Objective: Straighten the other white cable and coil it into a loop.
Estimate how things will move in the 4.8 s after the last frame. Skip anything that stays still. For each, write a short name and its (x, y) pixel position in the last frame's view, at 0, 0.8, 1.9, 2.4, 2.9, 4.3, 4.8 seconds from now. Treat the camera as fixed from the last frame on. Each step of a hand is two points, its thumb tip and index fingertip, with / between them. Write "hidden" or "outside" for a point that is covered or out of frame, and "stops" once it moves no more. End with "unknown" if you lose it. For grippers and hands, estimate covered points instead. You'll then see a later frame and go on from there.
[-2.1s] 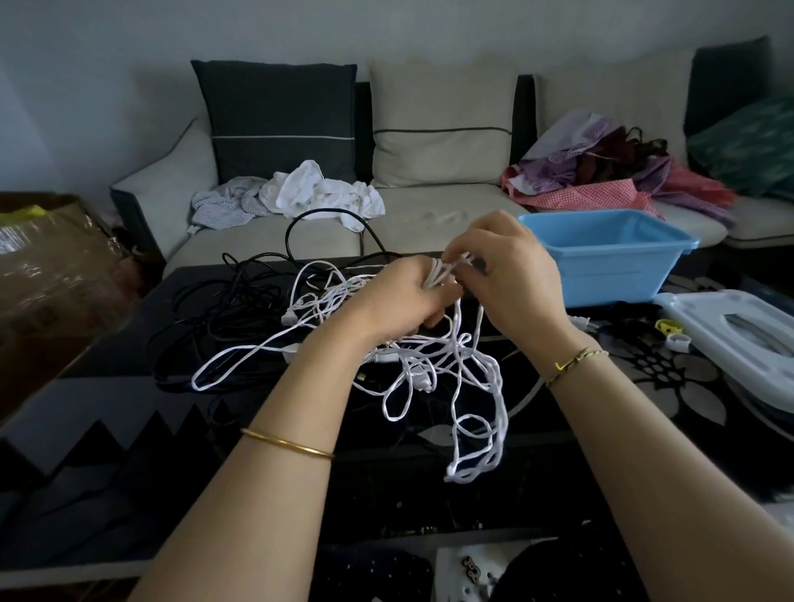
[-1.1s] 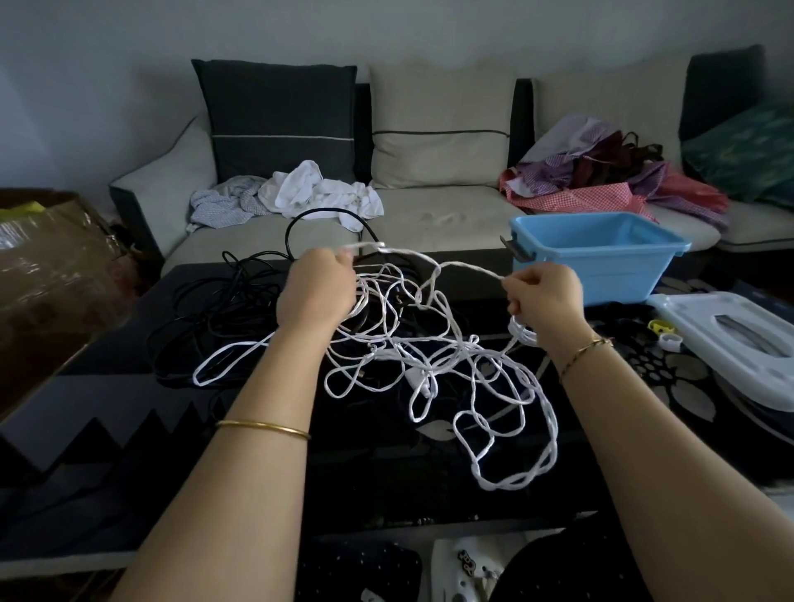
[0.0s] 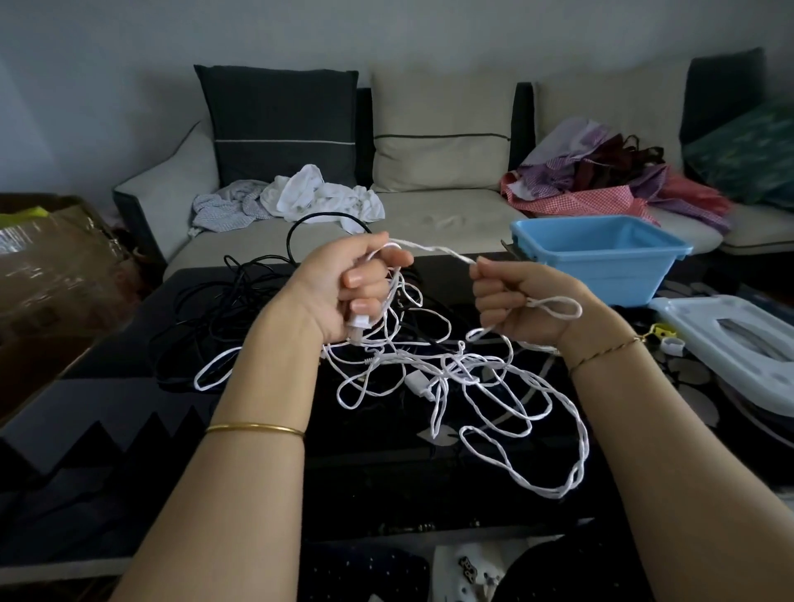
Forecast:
white twisted power cable: (459, 360) (461, 361) (471, 358) (461, 352) (470, 360) (491, 357) (500, 313)
left hand: (391, 240)/(407, 263) (277, 234)/(303, 214) (314, 229)/(328, 214) (447, 281)/(467, 312) (412, 228)/(463, 232) (444, 296)/(424, 312) (415, 130)/(413, 163)
right hand: (470, 263)/(476, 272) (459, 294)/(471, 299) (448, 291)/(447, 290) (515, 224)/(530, 220) (461, 277)/(475, 283) (462, 284)/(476, 271) (465, 268)/(461, 251)

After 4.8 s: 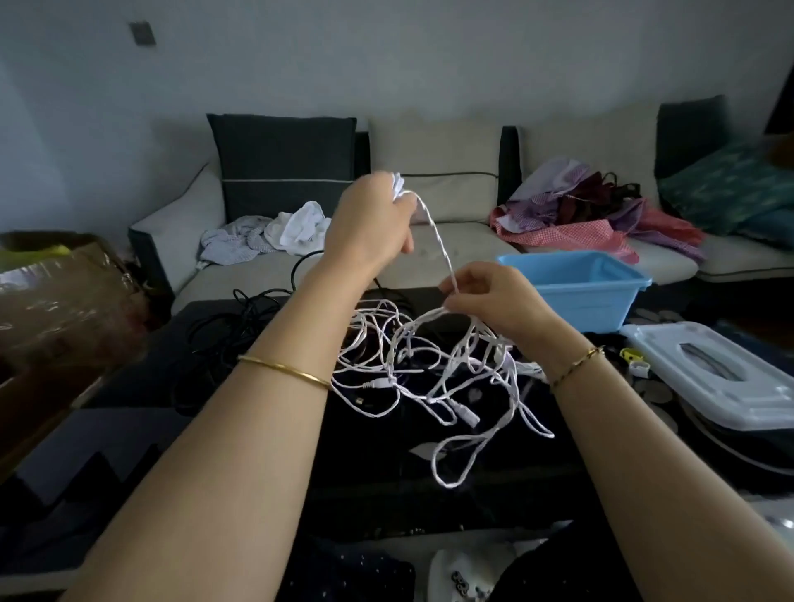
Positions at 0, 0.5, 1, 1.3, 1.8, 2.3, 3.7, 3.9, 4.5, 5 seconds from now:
white twisted power cable: (474, 341) (489, 166) (461, 88) (445, 16) (454, 181) (463, 309) (448, 357) (460, 358) (449, 369) (460, 384)
left hand: (402, 199)/(401, 223) outside outside outside outside (369, 130)/(382, 131) (370, 257)/(396, 263) (315, 227)/(337, 224) (394, 257)/(419, 270) (379, 258)/(409, 255)
right hand: (445, 305)/(442, 291) (472, 102)/(470, 111) outside outside (441, 160)/(430, 151) (432, 285)/(429, 271) (449, 324)/(437, 332) (472, 359)/(476, 360) (448, 296)/(429, 297) (427, 333)/(419, 346)

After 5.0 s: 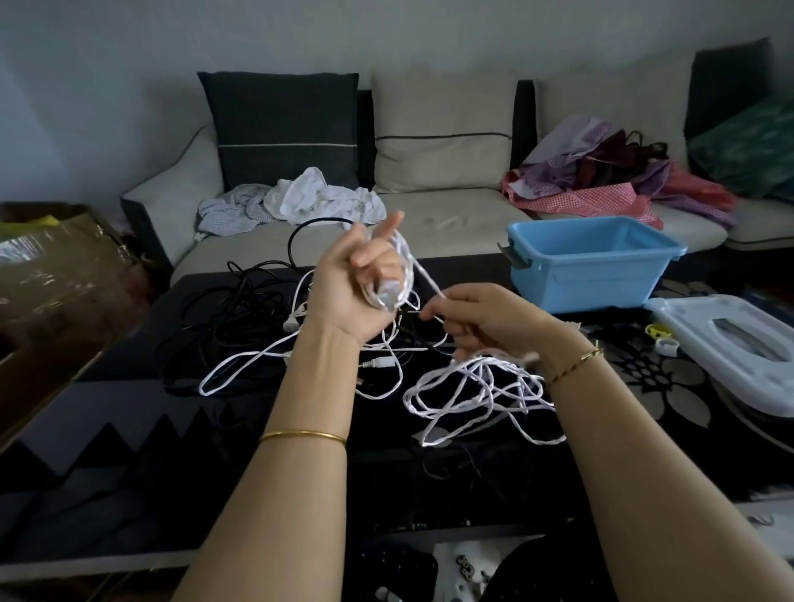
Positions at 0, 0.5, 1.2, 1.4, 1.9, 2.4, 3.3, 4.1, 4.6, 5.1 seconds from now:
white twisted power cable: (469, 367) (507, 363) (499, 349) (497, 353) (508, 347) (496, 343) (461, 369) (484, 361) (443, 383) (466, 359)
left hand: (375, 222)/(410, 218) (304, 245)/(317, 245) (445, 283)/(459, 306) (429, 275)/(437, 301) (428, 285)/(425, 307) (434, 283)/(432, 308) (352, 210)/(366, 211) (431, 256)/(427, 267) (435, 329)/(447, 291) (430, 308)/(435, 290)
right hand: (432, 309)/(422, 324) (438, 273)/(440, 324) (474, 251)/(476, 259) (443, 293)/(451, 282) (463, 263)/(460, 272) (478, 252)/(484, 247) (429, 329)/(427, 327) (451, 343)/(435, 334) (456, 317)/(442, 308) (486, 299)/(471, 314)

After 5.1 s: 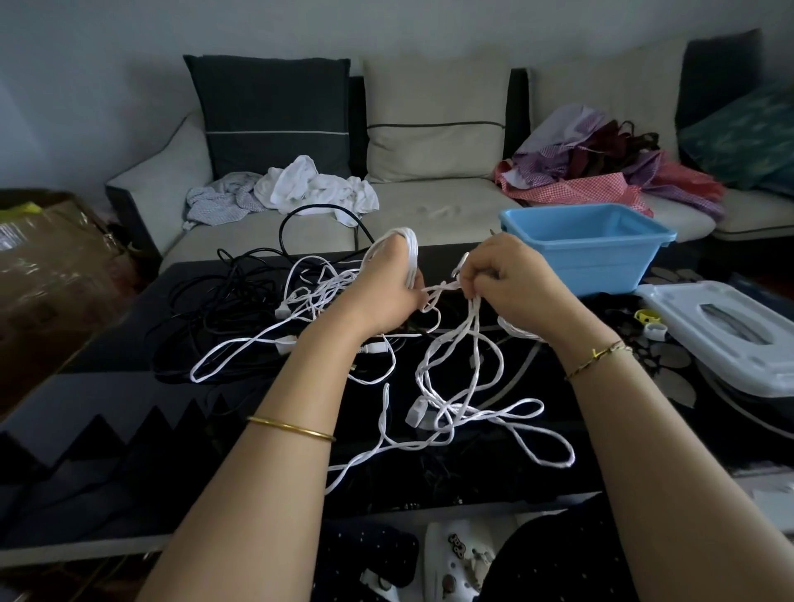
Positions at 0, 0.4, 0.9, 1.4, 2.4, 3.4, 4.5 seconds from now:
white twisted power cable: (459, 341) (470, 334) (507, 348) (490, 360) (475, 356) (491, 359) (466, 367)
left hand: (423, 291)/(428, 272) (398, 270)/(399, 265) (341, 256)/(333, 235) (417, 284)/(410, 255) (398, 222)/(418, 225) (466, 294)/(442, 315) (398, 226)/(440, 237)
right hand: (479, 282)/(464, 296) (470, 272)/(474, 264) (550, 301)/(546, 298) (432, 283)/(440, 295) (451, 286)/(458, 288) (490, 280)/(478, 271) (448, 279)/(439, 289)

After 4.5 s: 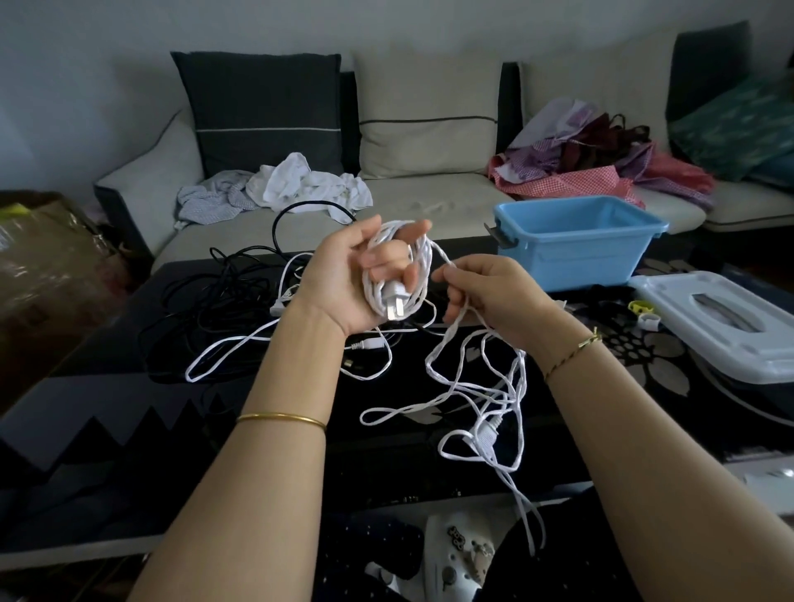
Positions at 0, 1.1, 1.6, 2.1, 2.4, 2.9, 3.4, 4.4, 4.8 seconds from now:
white twisted power cable: (462, 360) (466, 364) (469, 362) (466, 358) (455, 345) (494, 347) (483, 349) (479, 348) (476, 357)
left hand: (391, 220)/(434, 230) (399, 230)/(397, 247) (408, 244)/(401, 254) (424, 282)/(411, 266) (361, 238)/(348, 218) (369, 253)/(357, 246) (401, 275)/(395, 271) (321, 218)/(325, 208) (306, 223)/(319, 221)
right hand: (442, 272)/(434, 282) (423, 328)/(426, 331) (440, 280)/(432, 295) (468, 273)/(458, 296) (482, 272)/(481, 296) (535, 289)/(532, 295) (437, 281)/(435, 290) (460, 268)/(459, 281) (453, 297)/(469, 331)

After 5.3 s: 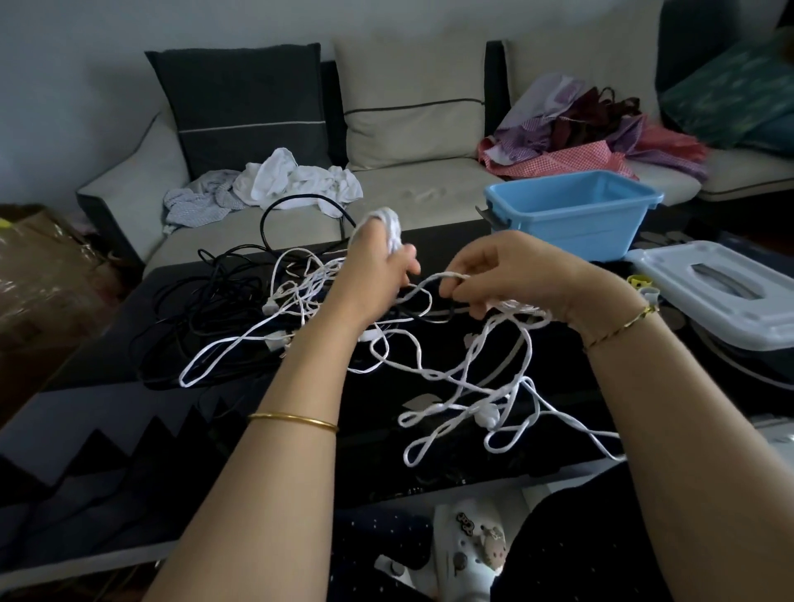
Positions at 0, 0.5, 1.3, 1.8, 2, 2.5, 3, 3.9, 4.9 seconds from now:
white twisted power cable: (471, 354) (485, 321) (498, 317) (466, 337) (468, 336) (457, 336) (462, 332) (452, 333) (482, 326)
left hand: (404, 243)/(400, 235) (391, 269)/(388, 285) (398, 271)/(404, 274) (381, 201)/(410, 206) (385, 197)/(396, 187) (401, 224)/(402, 236) (407, 207)/(409, 234) (372, 197)/(417, 199) (409, 245)/(397, 257)
right hand: (446, 292)/(445, 296) (479, 269)/(473, 254) (445, 252)/(447, 269) (426, 285)/(414, 293) (420, 310)/(409, 309) (411, 233)/(402, 268) (423, 239)/(426, 263) (420, 254)/(418, 283) (429, 290)/(429, 296)

